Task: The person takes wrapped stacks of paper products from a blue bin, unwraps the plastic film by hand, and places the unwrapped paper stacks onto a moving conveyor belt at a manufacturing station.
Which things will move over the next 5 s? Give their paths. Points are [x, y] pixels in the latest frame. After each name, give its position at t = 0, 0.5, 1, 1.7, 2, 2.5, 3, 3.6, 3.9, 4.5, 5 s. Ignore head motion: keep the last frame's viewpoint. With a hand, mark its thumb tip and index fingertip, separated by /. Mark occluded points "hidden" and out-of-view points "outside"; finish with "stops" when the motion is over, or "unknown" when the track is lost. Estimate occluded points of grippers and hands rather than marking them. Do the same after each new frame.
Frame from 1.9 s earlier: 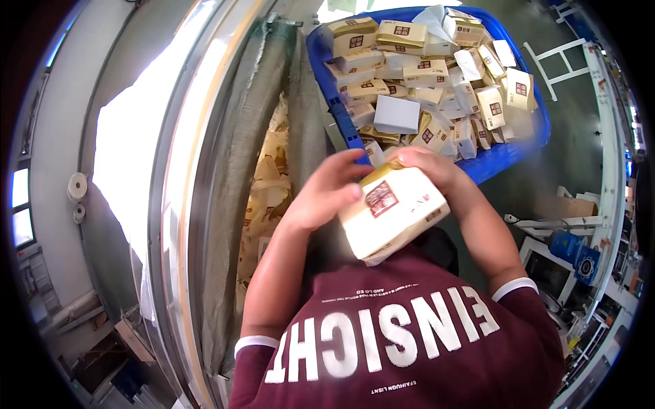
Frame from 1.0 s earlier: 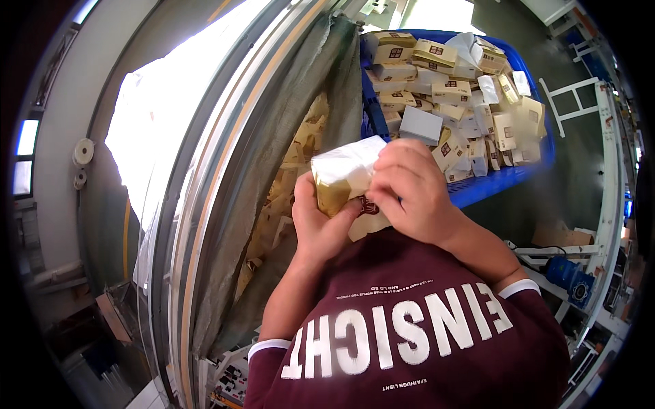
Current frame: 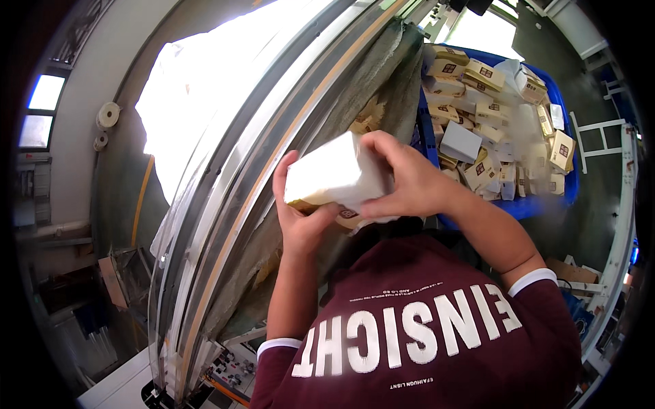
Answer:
white paper tissue stack: [336, 176] [362, 206] [460, 151] [393, 204] [410, 203] [443, 199] [457, 196] [452, 210] [453, 220] [436, 203] [442, 209]
cream printed plastic wrapper: [343, 210] [351, 178] [323, 213] [289, 256] stops
thin bunch of white tissue sheets: hidden hidden hidden [459, 145] [455, 145] [485, 150] [467, 196] [462, 220] [462, 226] [530, 237] [445, 217]
left hand: [337, 204]/[296, 158] [292, 166]/[306, 167] [310, 247]/[308, 228] [369, 215]/[366, 197] [388, 210]/[384, 197] [432, 193]/[416, 177] [438, 211]/[432, 168] [429, 229]/[442, 177] [426, 232]/[451, 179] [421, 202]/[411, 164] [415, 188]/[421, 172]
right hand: [363, 208]/[359, 149] [378, 214]/[370, 200] [489, 152]/[452, 130] [471, 137]/[472, 137] [469, 138]/[467, 138] [517, 169]/[522, 162] [498, 206]/[505, 199] [485, 205]/[486, 196] [477, 206]/[478, 199] [568, 236]/[571, 232] [467, 197]/[469, 193]

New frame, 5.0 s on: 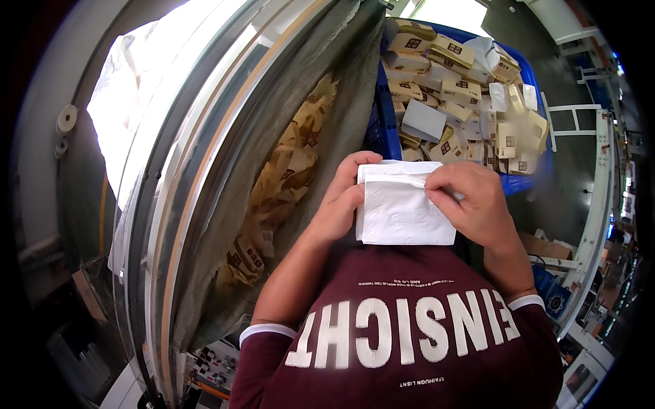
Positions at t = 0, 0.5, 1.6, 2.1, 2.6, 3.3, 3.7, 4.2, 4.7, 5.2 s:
white paper tissue stack: [403, 202] [397, 206] [133, 235] hidden hidden hidden hidden hidden hidden hidden
white paper tissue stack: hidden hidden hidden [456, 131] [479, 123] [349, 204] [331, 196] [297, 221] [333, 208] [416, 184]
cream printed plastic wrapper: hidden hidden hidden [455, 131] [476, 123] [344, 211] [329, 222] [303, 239] [324, 218] [292, 175]
thin bunch of white tissue sheets: [407, 212] [400, 218] [133, 235] hidden hidden hidden hidden hidden hidden hidden
left hand: [371, 181]/[378, 160] [372, 208]/[364, 164] [124, 258]/[136, 241] [121, 255]/[120, 247] [334, 206]/[340, 181] [353, 208]/[329, 163] [330, 217]/[296, 175] [297, 230]/[264, 209] [316, 212]/[300, 198] [306, 192]/[301, 176]
right hand: [433, 189]/[435, 186] [439, 186]/[470, 138] [472, 162]/[475, 150] [461, 124]/[461, 126] [496, 120]/[490, 117] [399, 204]/[400, 199] [343, 150]/[349, 153] [316, 234]/[297, 192] [337, 227]/[337, 186] [460, 163]/[423, 148]

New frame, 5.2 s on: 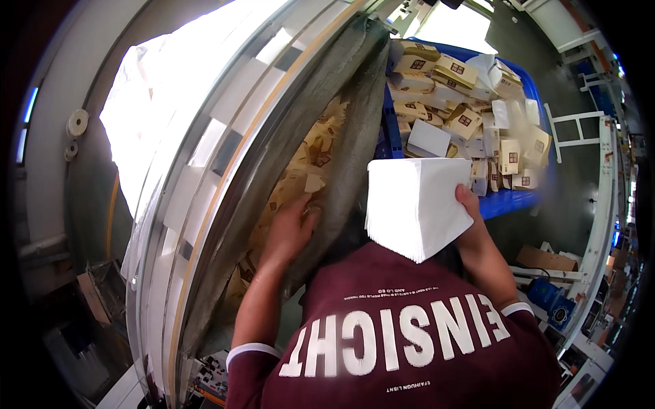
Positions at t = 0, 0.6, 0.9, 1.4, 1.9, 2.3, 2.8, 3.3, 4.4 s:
white paper tissue stack: [418, 204] [383, 235] [388, 235] [382, 233] [380, 241] [408, 202] [414, 224] [396, 238] [122, 241]
cream printed plastic wrapper: [302, 194] [296, 226] stops
thin bunch of white tissue sheets: hidden [422, 141] [422, 141] [423, 141] [424, 139] [445, 196] [416, 235] [397, 243] [121, 242]
left hand: [316, 211]/[310, 196] [373, 245]/[337, 214] [380, 247]/[345, 214] [374, 248]/[338, 213] [369, 251]/[339, 221] [401, 195]/[392, 173] [390, 226]/[378, 192] [375, 241]/[367, 197] [108, 271]/[118, 257]
right hand: [459, 185]/[425, 171] [433, 131]/[434, 128] [437, 133]/[435, 133] [438, 133]/[435, 132] [436, 140]/[437, 140] [492, 208]/[498, 210] [441, 218]/[443, 201] [462, 182]/[434, 165] [457, 154]/[459, 148]

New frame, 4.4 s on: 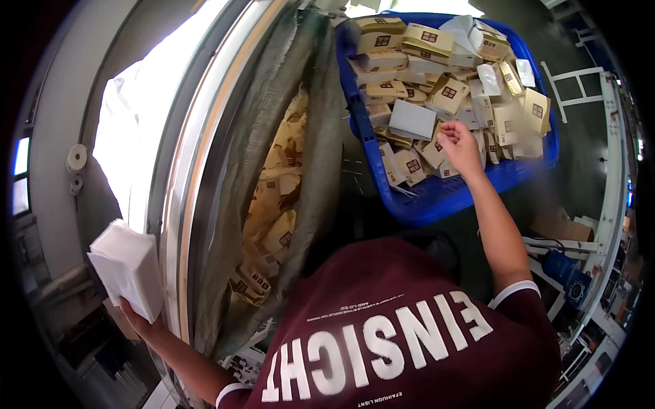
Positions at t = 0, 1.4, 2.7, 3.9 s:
white paper tissue stack: hidden [372, 215] [325, 194] [465, 140]
cream printed plastic wrapper: hidden [333, 192] [311, 157] hidden
left hand: [118, 298]/[126, 283] [362, 208]/[341, 162] [305, 197]/[308, 176] [291, 195]/[292, 170]
right hand: [438, 135]/[441, 127] [412, 168]/[416, 168] [334, 211]/[331, 169] [510, 132]/[486, 86]

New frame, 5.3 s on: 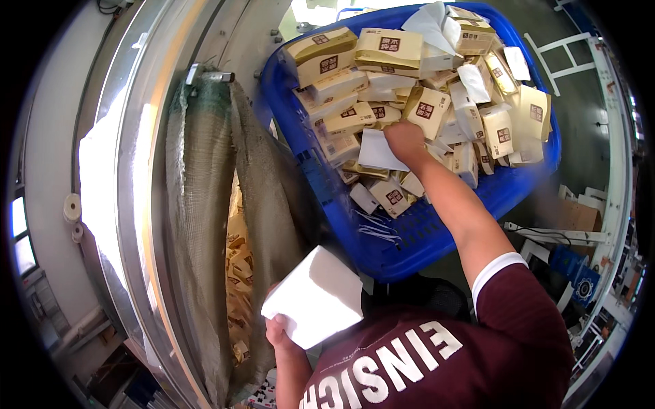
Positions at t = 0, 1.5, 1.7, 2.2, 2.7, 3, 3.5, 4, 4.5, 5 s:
white paper tissue stack: [315, 298] [382, 244] [377, 280] [308, 291] [294, 300] [314, 290] [321, 285] [291, 304] [270, 327] [275, 338]
thin bunch of white tissue sheets: [381, 149] [393, 283] [381, 289] [351, 323] [298, 306] [317, 295] [325, 290] [294, 309] [274, 330] [278, 341]
loose white tissue sheet: hidden [368, 202] [368, 202] [368, 202] [368, 202] [369, 192] [369, 179] hidden [50, 290] [46, 206]
left hand: [280, 318]/[288, 286] [362, 241]/[349, 207] [346, 276]/[334, 233] [288, 309]/[263, 269] [264, 307]/[263, 267] [282, 304]/[272, 273] [292, 300]/[278, 266] [254, 321]/[243, 282] [251, 337]/[235, 309] [258, 346]/[242, 320]
right hand: [393, 137]/[393, 137] [438, 311]/[444, 316] [409, 297]/[412, 302] [402, 309]/[407, 302] [428, 210]/[428, 204] [389, 196]/[387, 194] [373, 193]/[377, 192] outside unknown

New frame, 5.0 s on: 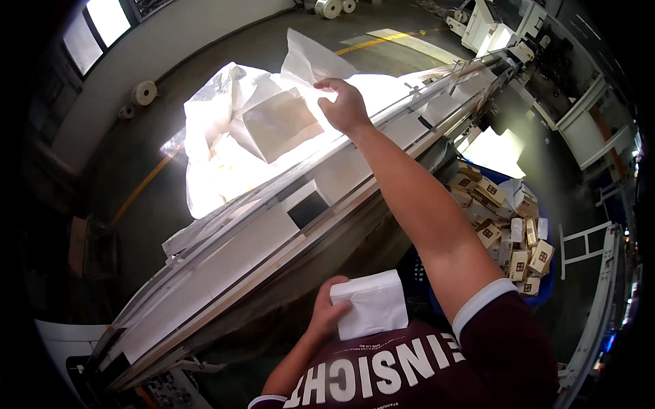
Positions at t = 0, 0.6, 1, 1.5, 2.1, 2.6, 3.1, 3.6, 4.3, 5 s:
white paper tissue stack: [369, 305] [386, 299] [414, 298] [431, 291] [452, 284] [438, 283] [440, 290] [439, 300] [435, 299] [428, 289]
thin bunch of white tissue sheets: [370, 309] [387, 305] [415, 303] [431, 295] hidden hidden hidden hidden hidden hidden
thin bunch of white tissue sheets: hidden [458, 243] [446, 251] [478, 241] [446, 299] [466, 311] [441, 318] [434, 317] [430, 305] [422, 298]
left hand: [347, 306]/[345, 281] [371, 295]/[362, 277] [404, 292]/[390, 278] [420, 283]/[414, 267] [431, 300]/[442, 275] [426, 289]/[425, 265] [426, 293]/[425, 265] [422, 299]/[426, 271] [424, 278]/[421, 267] [411, 287]/[410, 252]
right hand: [319, 93]/[319, 77] [468, 236]/[469, 232] [461, 250]/[460, 249] [486, 259]/[490, 255] [470, 295]/[477, 288] [493, 319]/[500, 311] [463, 323]/[472, 313] [456, 308]/[465, 299] [460, 292]/[459, 275] [449, 288]/[458, 262]

